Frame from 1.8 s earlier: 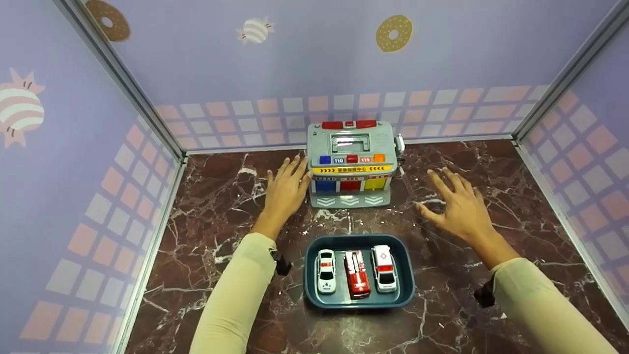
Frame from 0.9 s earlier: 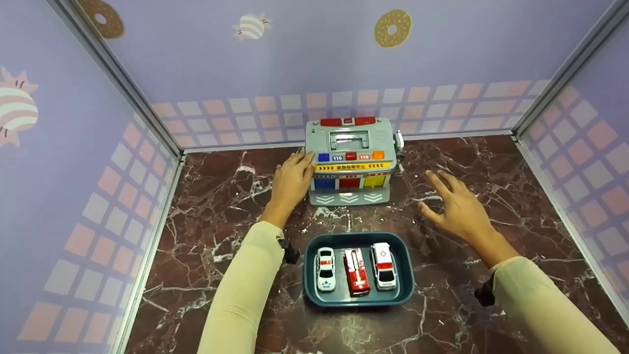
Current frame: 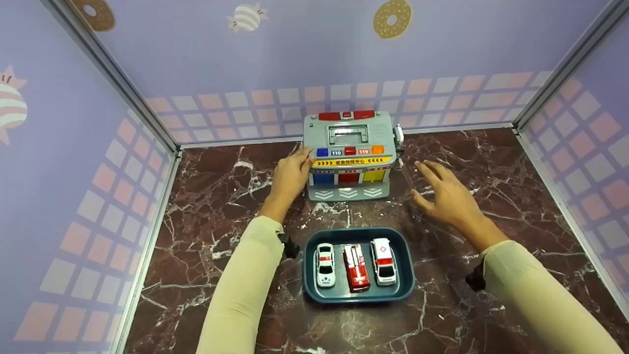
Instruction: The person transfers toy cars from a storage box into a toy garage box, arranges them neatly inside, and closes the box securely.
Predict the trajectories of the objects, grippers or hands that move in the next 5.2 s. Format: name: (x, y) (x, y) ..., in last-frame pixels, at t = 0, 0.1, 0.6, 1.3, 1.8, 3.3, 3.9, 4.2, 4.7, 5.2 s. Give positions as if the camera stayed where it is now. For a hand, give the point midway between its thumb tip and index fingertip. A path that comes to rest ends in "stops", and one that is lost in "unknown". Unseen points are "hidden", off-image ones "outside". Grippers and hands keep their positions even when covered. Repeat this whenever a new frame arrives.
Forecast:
right hand: (411, 172) (409, 171) (395, 165) (386, 159) (381, 158) (390, 157) (389, 156) (390, 156) (386, 156) (386, 161)

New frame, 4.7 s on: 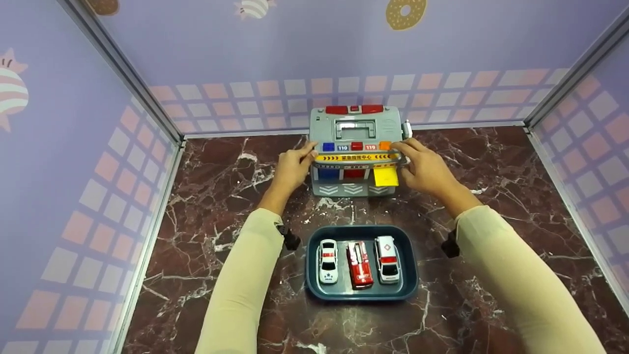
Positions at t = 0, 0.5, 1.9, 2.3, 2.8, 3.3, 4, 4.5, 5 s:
right hand: (393, 153) (393, 158) (393, 200) (389, 216) (387, 234) (383, 246) (380, 258) stops

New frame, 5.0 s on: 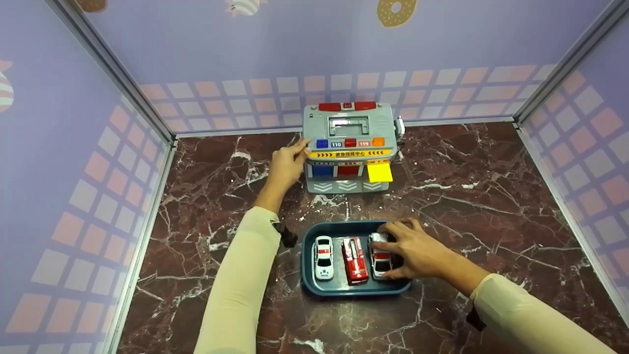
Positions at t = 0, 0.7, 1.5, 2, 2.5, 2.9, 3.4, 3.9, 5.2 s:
white toy ambulance: (379, 257) (379, 256) (379, 255) (379, 255) (379, 252) (383, 247) (391, 235) (401, 219) (415, 200)
right hand: (372, 256) (370, 259) (368, 261) (368, 260) (370, 257) (372, 252) (380, 239) (391, 223) (404, 202)

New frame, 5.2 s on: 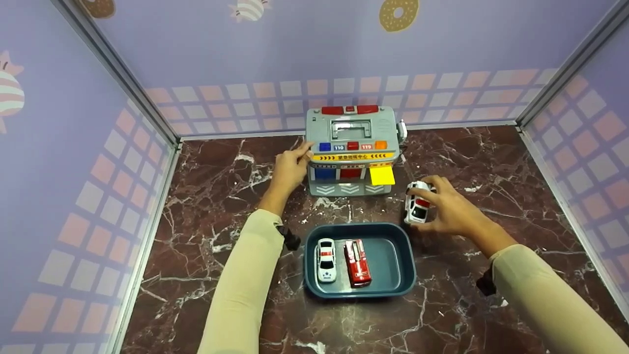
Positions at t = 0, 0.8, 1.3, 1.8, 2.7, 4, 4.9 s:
white toy ambulance: (418, 203) (403, 201) (393, 202) (384, 202) (381, 200) stops
right hand: (406, 205) (392, 203) (382, 203) (375, 203) (370, 202) (369, 200) (372, 197)

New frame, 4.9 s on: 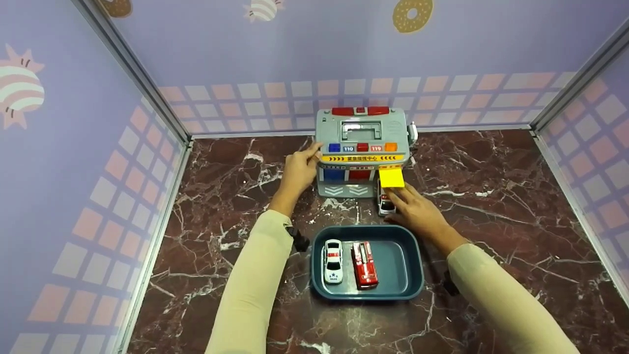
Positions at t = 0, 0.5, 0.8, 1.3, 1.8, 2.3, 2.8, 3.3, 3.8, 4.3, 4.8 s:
white toy ambulance: (386, 199) (386, 198) (385, 196) (386, 195) (386, 193) (386, 194) (384, 190) (382, 187) hidden hidden hidden

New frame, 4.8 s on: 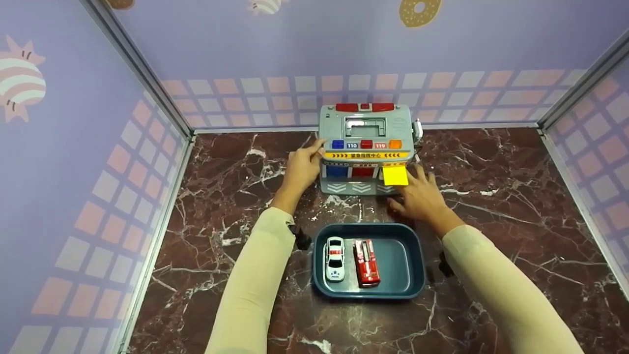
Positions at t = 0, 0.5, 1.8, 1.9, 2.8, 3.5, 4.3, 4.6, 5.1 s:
right hand: (386, 185) (387, 183) (389, 191) (389, 192) (399, 197) (409, 190) (398, 170) (392, 165) (387, 163)

